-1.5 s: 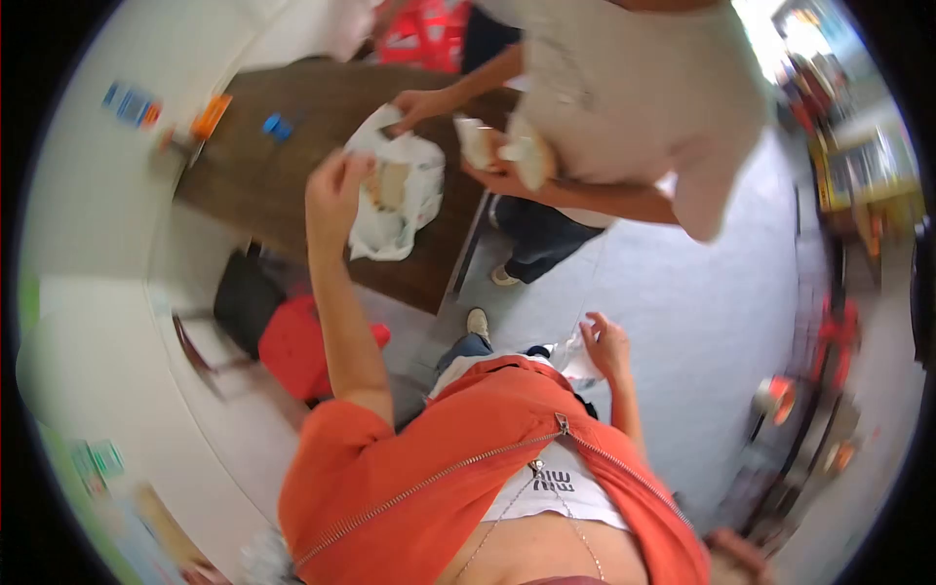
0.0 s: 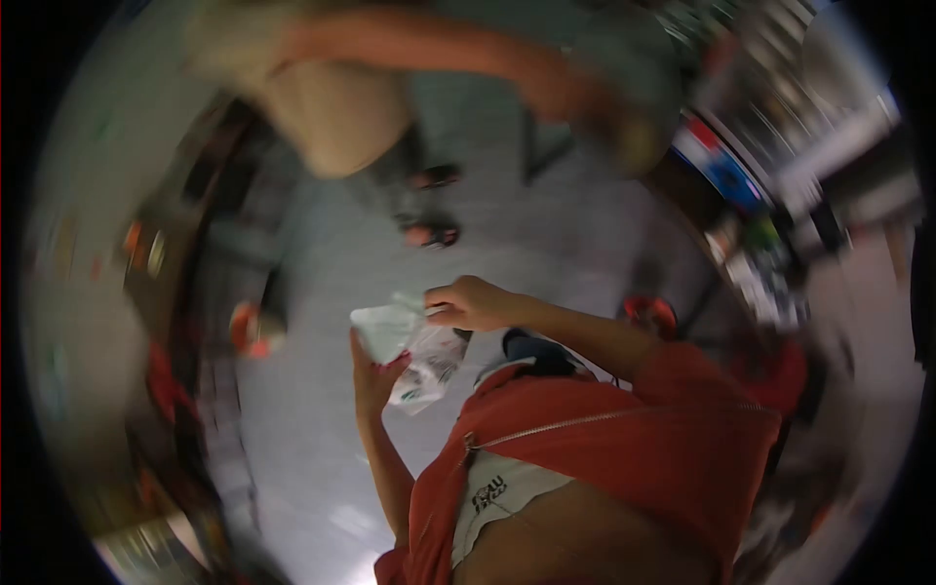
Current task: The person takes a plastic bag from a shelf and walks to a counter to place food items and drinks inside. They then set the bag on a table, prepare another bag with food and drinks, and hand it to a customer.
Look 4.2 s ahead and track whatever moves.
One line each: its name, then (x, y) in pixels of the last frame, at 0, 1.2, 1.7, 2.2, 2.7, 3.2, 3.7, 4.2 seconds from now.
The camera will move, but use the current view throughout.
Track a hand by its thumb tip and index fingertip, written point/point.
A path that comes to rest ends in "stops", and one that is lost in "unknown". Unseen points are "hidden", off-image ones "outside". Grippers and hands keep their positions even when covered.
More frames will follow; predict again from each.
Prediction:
white printed plastic bag: (409, 348) (607, 281) (649, 272) (684, 271) (684, 272) (700, 291) stops
left hand: (410, 359)/(363, 328) (580, 274)/(578, 269) (643, 279)/(635, 272) (677, 262)/(671, 257) (683, 263)/(675, 258) (703, 287)/(693, 281) stops
right hand: (435, 324)/(432, 311) (693, 311)/(700, 311) (767, 301)/(786, 317) (770, 303)/(783, 322) (772, 308)/(790, 321) (797, 293)/(795, 297) (783, 289)/(785, 287) (790, 286)/(787, 290)

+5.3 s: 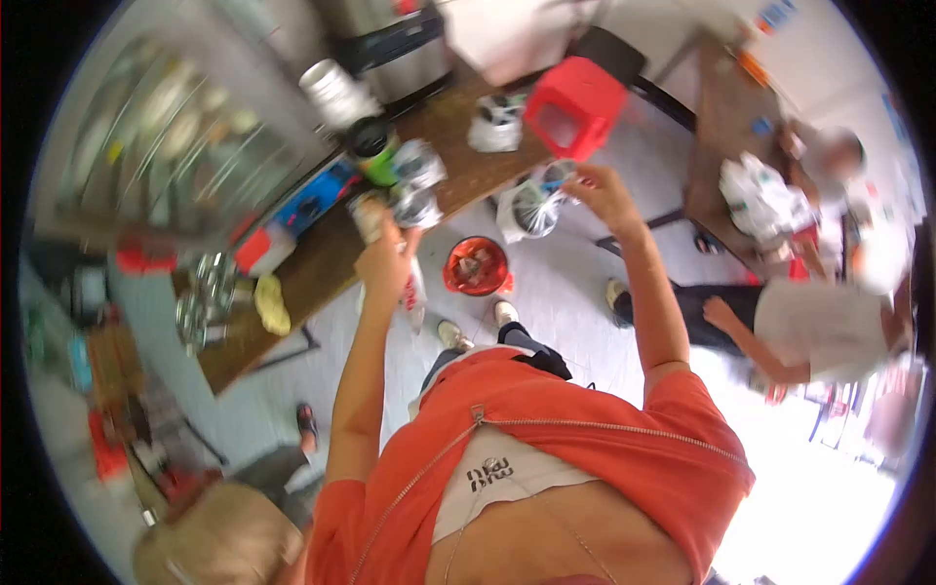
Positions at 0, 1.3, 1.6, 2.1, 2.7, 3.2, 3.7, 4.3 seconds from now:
white printed plastic bag: (408, 292) (768, 181) (804, 138) (801, 182) (790, 206) (782, 196) (792, 153) (680, 234)
bagged cup with dark lid: (556, 181) (816, 245) (843, 220) (827, 225) (796, 233) (798, 233) hidden hidden
bagged cup with dark lid: (528, 211) (792, 224) (825, 201) (817, 203) (796, 217) (798, 217) hidden hidden
bagged cup with dark lid: (415, 206) (741, 174) (794, 150) (809, 180) hidden hidden hidden hidden
left hand: (413, 235)/(387, 216) (789, 157)/(783, 162) (833, 130)/(828, 142) (829, 169)/(828, 171) (813, 195)/(812, 196) (806, 188)/(805, 193) (811, 131)/(809, 134) (681, 190)/(672, 183)
right hand: (565, 189)/(565, 186) (832, 234)/(826, 237) (862, 214)/(858, 212) (840, 211)/(840, 213) (814, 222)/(814, 223) (815, 229)/(812, 228) (826, 168)/(821, 165) (697, 214)/(690, 209)

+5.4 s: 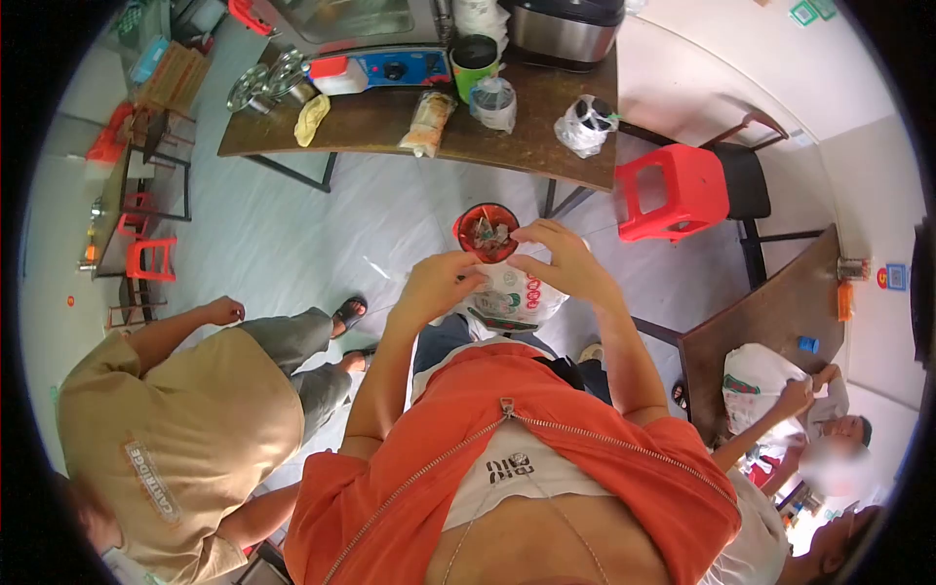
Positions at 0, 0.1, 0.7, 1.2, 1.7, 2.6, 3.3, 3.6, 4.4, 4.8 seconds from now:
white printed plastic bag: (512, 295) (493, 285) (324, 234) (324, 210) (335, 203) (339, 215) (349, 224) (359, 222) (419, 233) (392, 239)
soy milk pouch with orange print: (429, 123) (429, 123) (429, 123) (429, 123) (428, 123) (431, 118) (439, 98) (453, 95) (523, 217) (482, 200)
left hand: (479, 277)/(474, 271) (465, 277)/(460, 272) (300, 224)/(300, 214) (302, 215)/(296, 191) (317, 221)/(314, 211) (324, 224)/(324, 217) (334, 231)/(334, 222) (345, 228)/(345, 220) (406, 227)/(410, 215) (392, 227)/(395, 213)
right hand: (516, 263)/(518, 241) (487, 255)/(490, 236) (320, 214)/(327, 211) (320, 185)/(327, 183) (413, 127)/(446, 110) (433, 115)/(419, 98) (439, 100)/(427, 72) (457, 101)/(440, 74) (525, 218)/(528, 200) (477, 198)/(484, 181)

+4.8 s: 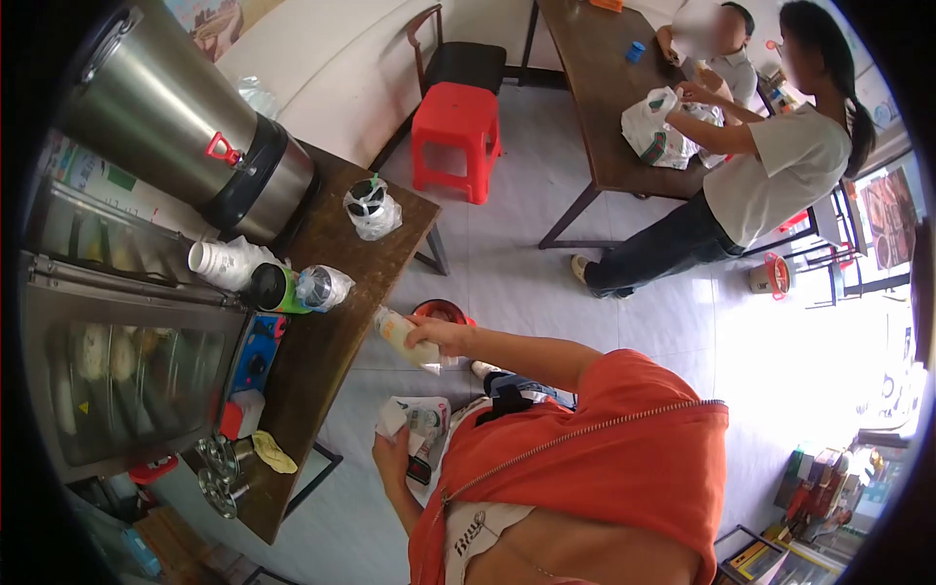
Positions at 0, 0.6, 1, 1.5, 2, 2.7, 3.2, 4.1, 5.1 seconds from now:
white printed plastic bag: (415, 430) (412, 453) (428, 482) (432, 492) (457, 492) (487, 532) (498, 523) (478, 521) (448, 523)
soy milk pouch with orange print: (408, 339) (372, 355) (320, 358) (315, 336) (318, 347) (311, 343) stops
steamer cabinet glass door with red handle: (135, 383) (135, 383) (135, 383) (135, 383) (135, 383) (135, 383) (195, 318) (216, 204) (203, 241)
left hand: (405, 427)/(392, 418) (396, 453)/(392, 455) (410, 486)/(411, 489) (414, 495)/(414, 497) (439, 490)/(435, 490) (470, 530)/(467, 526) (485, 526)/(479, 524) (465, 520)/(457, 516) (439, 533)/(434, 521)
right hand: (406, 345)/(391, 331) (371, 368)/(358, 359) (315, 377)/(302, 346) (317, 356)/(305, 325) (338, 373)/(328, 342) (384, 402)/(374, 384) (344, 482)/(316, 470) (386, 413)/(367, 399) (410, 507)/(405, 504)

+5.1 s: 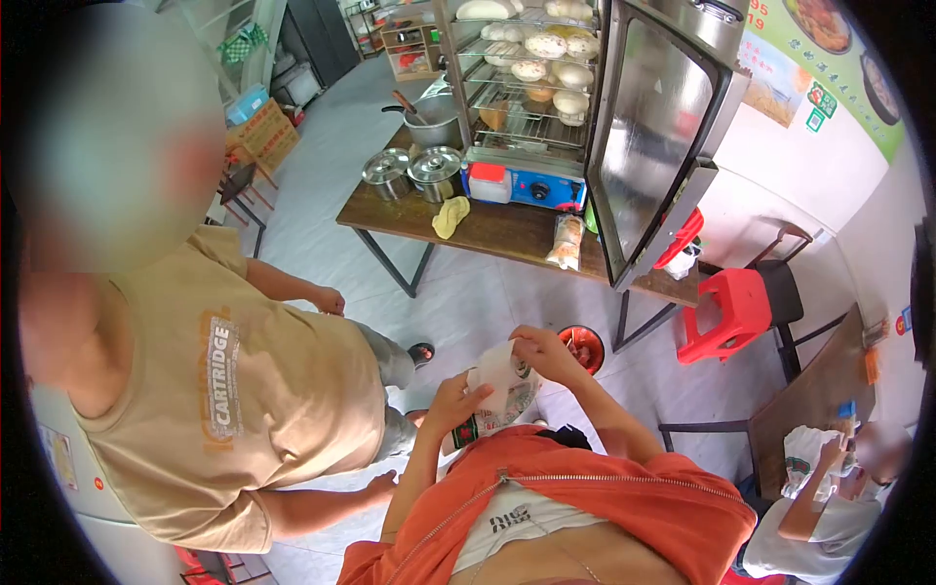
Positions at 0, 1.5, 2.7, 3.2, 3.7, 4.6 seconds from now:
white printed plastic bag: (497, 390) (501, 373) (447, 399) (424, 513) (317, 468) (248, 283)
left hand: (486, 384)/(487, 379) (498, 398)/(483, 399) (470, 411)/(465, 416) (423, 531)/(418, 528) (332, 478)/(334, 479) (251, 290)/(256, 291)
right hand: (513, 349)/(509, 346) (532, 345)/(528, 329) (468, 401)/(476, 405) (426, 512)/(433, 509) (332, 457)/(339, 457) (254, 269)/(260, 272)

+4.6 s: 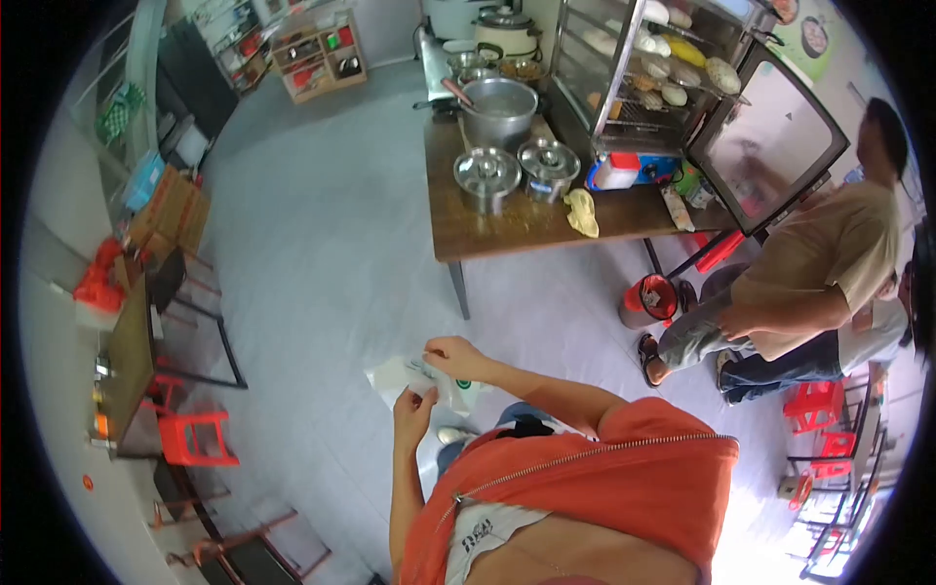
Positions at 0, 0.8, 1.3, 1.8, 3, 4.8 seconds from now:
white printed plastic bag: (418, 385) (364, 193) (379, 178) (397, 202) (487, 340) (579, 479)
left hand: (436, 391)/(434, 388) (347, 216)/(352, 212) (358, 179)/(361, 181) (389, 162)/(399, 169) (474, 372)/(478, 375) (626, 337)/(622, 336)
right hand: (428, 359)/(433, 358) (383, 171)/(386, 176) (402, 179)/(406, 181) (408, 252)/(412, 256) (484, 400)/(526, 415) (579, 483)/(575, 487)

